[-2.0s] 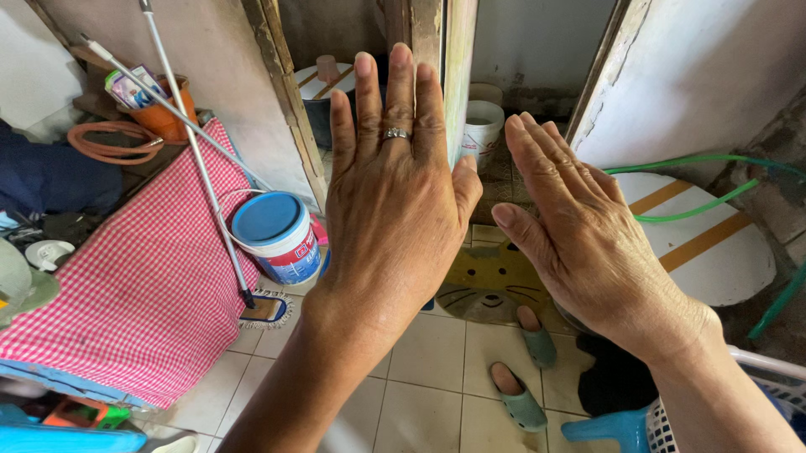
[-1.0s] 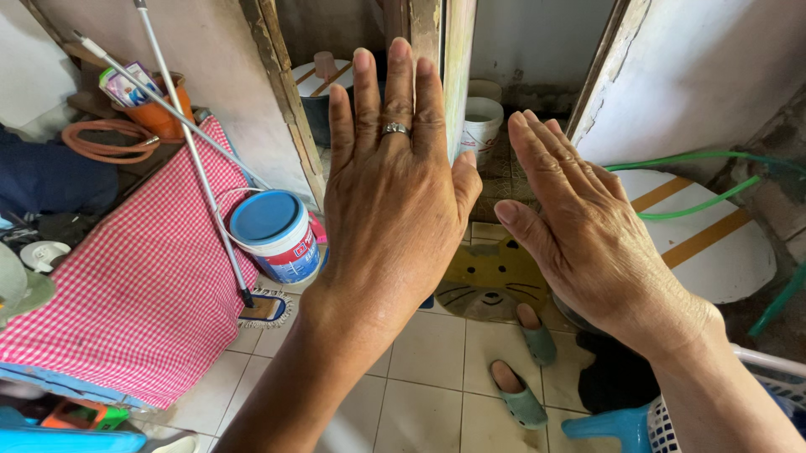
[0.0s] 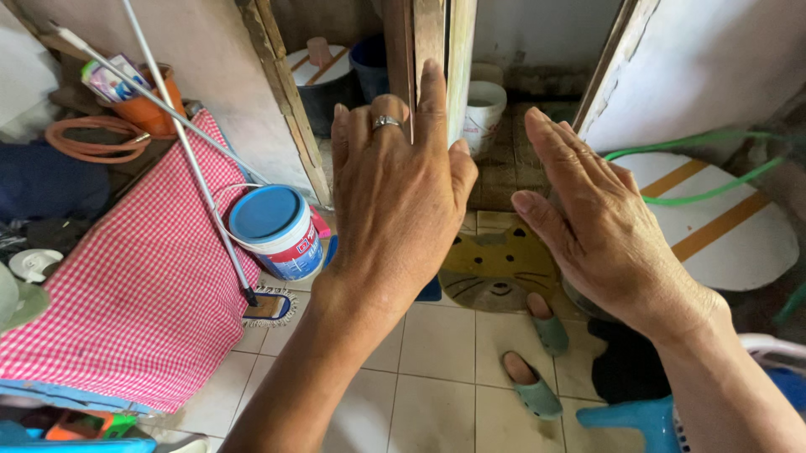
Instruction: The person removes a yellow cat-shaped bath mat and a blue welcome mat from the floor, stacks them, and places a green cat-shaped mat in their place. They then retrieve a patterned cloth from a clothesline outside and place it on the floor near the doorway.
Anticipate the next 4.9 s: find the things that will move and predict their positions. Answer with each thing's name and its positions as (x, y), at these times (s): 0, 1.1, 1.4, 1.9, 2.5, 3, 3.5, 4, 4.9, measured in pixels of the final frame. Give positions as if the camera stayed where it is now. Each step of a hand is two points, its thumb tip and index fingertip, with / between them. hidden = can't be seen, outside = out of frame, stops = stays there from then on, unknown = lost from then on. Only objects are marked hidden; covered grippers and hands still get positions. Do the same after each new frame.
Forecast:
yellow cat-shaped mat: (496, 271) (496, 271) (496, 271) (477, 289) (483, 295) (478, 294) (473, 292) (472, 291) (461, 292)
green slipper: (548, 323) (548, 323) (548, 323) (535, 344) (566, 376) (548, 362) (530, 348) stops
left hand: (459, 150)/(427, 70) (467, 218)/(472, 202) (455, 261)/(458, 245) (434, 294)/(433, 296) (432, 308)/(426, 308) (428, 307)/(419, 308) (429, 308)/(421, 309) (429, 303)/(428, 305) (474, 295)/(470, 291)
right hand: (522, 201)/(540, 119) (508, 224)/(504, 209) (509, 271)/(507, 258) (531, 331)/(533, 330) (560, 353)/(564, 353) (502, 321)/(501, 316) (463, 322)/(466, 322) (471, 321)/(469, 315) (506, 305)/(509, 301)

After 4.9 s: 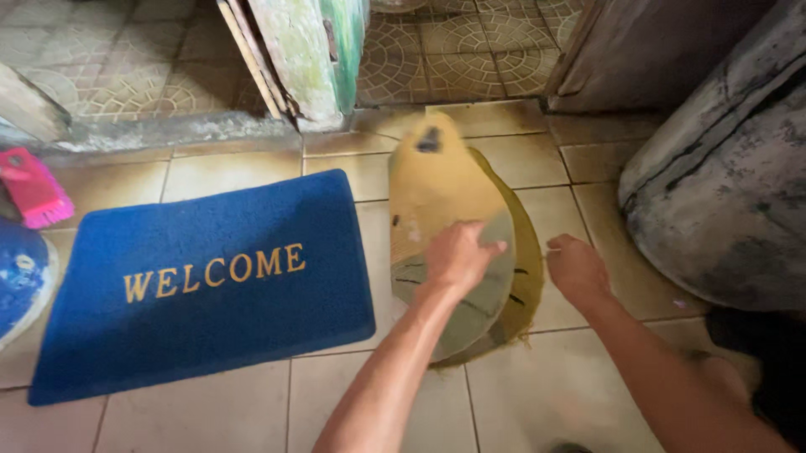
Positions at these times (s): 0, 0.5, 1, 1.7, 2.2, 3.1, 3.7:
yellow cat-shaped mat: (466, 239) (465, 258) (458, 261) (439, 237) (440, 246) (512, 286) (508, 289)
blue welcome mat: (212, 282) (212, 282) (212, 282) (212, 282) (208, 276) (205, 274) (176, 265)
left hand: (497, 241)/(481, 233) (384, 292)/(396, 263) (401, 301)/(409, 284) (383, 243)/(371, 255) (374, 319)/(342, 273) (309, 242)/(315, 230) (269, 234)/(279, 236)
right hand: (550, 254)/(552, 244) (549, 259)/(546, 255) (566, 244)/(563, 243) (453, 296)/(421, 277) (445, 311)/(425, 268) (489, 331)/(482, 325) (480, 331)/(475, 325)

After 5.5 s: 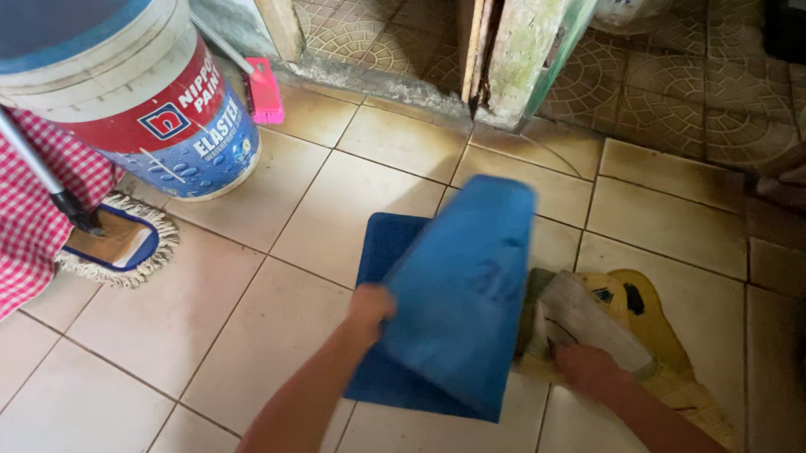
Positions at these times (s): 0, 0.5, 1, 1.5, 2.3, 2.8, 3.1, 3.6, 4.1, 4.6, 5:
yellow cat-shaped mat: (615, 340) (629, 338) (433, 325) (437, 301) (109, 418) (150, 394) stops
blue welcome mat: (443, 302) (433, 310) (426, 322) (430, 319) (99, 445) (112, 407) stops
left hand: (384, 314)/(387, 309) (371, 326)/(344, 319) (350, 286)/(362, 310) (365, 291)/(353, 282) outside (96, 294)/(81, 291) (16, 184)/outside unknown
right hand: (568, 374)/(572, 362) (614, 319)/(624, 318) (464, 296)/(486, 274) (461, 297)/(465, 282) (199, 348)/(220, 300) (328, 217)/(343, 198) (345, 129)/(358, 127) unknown

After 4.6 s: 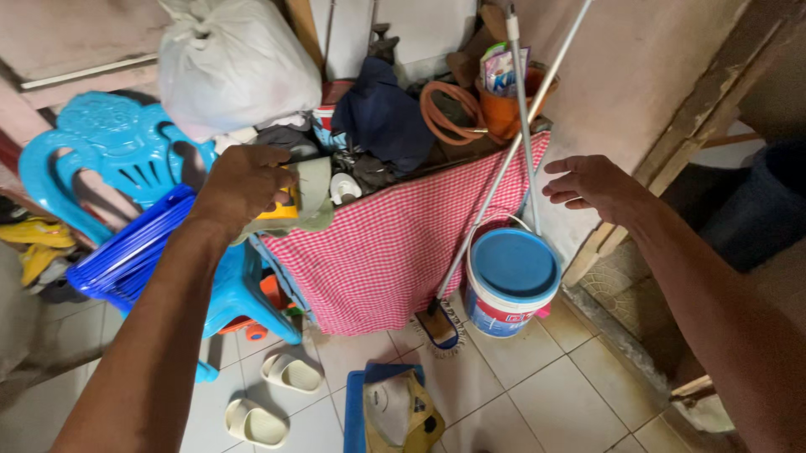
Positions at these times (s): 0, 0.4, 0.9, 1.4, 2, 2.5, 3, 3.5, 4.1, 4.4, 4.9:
flat mop with silver handle: (501, 170) (501, 170) (501, 170) (501, 170) (501, 170) (525, 132) (502, 128) (541, 108) (470, 141) (482, 149) (658, 220)
pink broom with gray handle: (529, 164) (529, 164) (529, 164) (531, 175) (550, 161) (588, 145) (525, 151) (512, 135) stops
left hand: (293, 180)/(292, 162) (352, 133)/(348, 113) (323, 139)/(315, 128) (390, 127)/(385, 118) (445, 120)/(440, 112) (451, 117)/(447, 117) (505, 111)/(485, 87) (545, 115)/(526, 109) (510, 82)/(504, 87) (525, 39)/(521, 45) (754, 91)/(754, 92)
right hand: (551, 185)/(548, 172) (530, 165)/(518, 137) (461, 163)/(459, 149) (516, 163)/(514, 163) (536, 161)/(534, 147) (521, 132)/(525, 134) (498, 151)/(481, 156) (509, 139)/(499, 136) (456, 183)/(452, 176) (457, 182)/(458, 177) (606, 264)/(605, 252)

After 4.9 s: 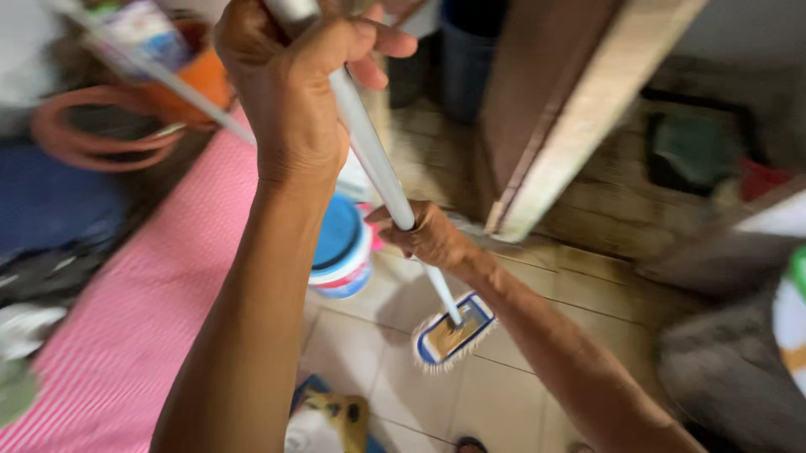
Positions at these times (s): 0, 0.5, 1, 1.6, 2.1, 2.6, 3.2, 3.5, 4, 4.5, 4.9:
flat mop with silver handle: (393, 195) (585, 202) (595, 219) (386, 209) (321, 301) outside outside (647, 406) outside outside outside
left hand: (357, 1)/(359, 3) (648, 147)/(640, 137) (682, 206)/(667, 197) (427, 162)/(424, 163) (255, 316)/(252, 276) outside outside outside outside unknown
right hand: (387, 234)/(377, 219) (596, 229)/(600, 214) (591, 251)/(587, 239) (398, 254)/(405, 245) (334, 324)/(330, 318) outside (583, 421)/(568, 396) (609, 386)/(622, 393) outside outside outside

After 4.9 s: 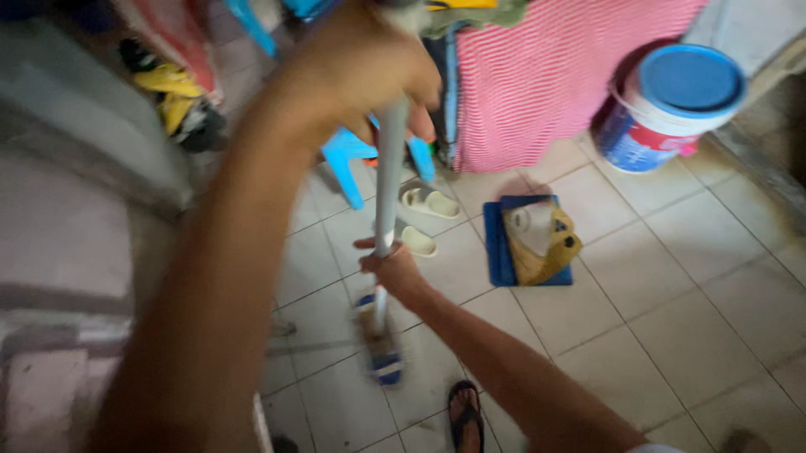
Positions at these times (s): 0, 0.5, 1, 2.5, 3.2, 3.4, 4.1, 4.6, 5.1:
flat mop with silver handle: (387, 208) (399, 142) (655, 9) outside stops
green cat-shaped mat: (485, 15) (485, 15) hidden (497, 66) outside outside outside outside outside
yellow bag with black lettering: (458, 3) (458, 3) (458, 3) (469, 40) (455, 48) (463, 35) outside hidden hidden
right hand: (367, 263)/(361, 249) (364, 166)/(367, 164) outside (497, 59)/(493, 38) outside outside outside outside outside

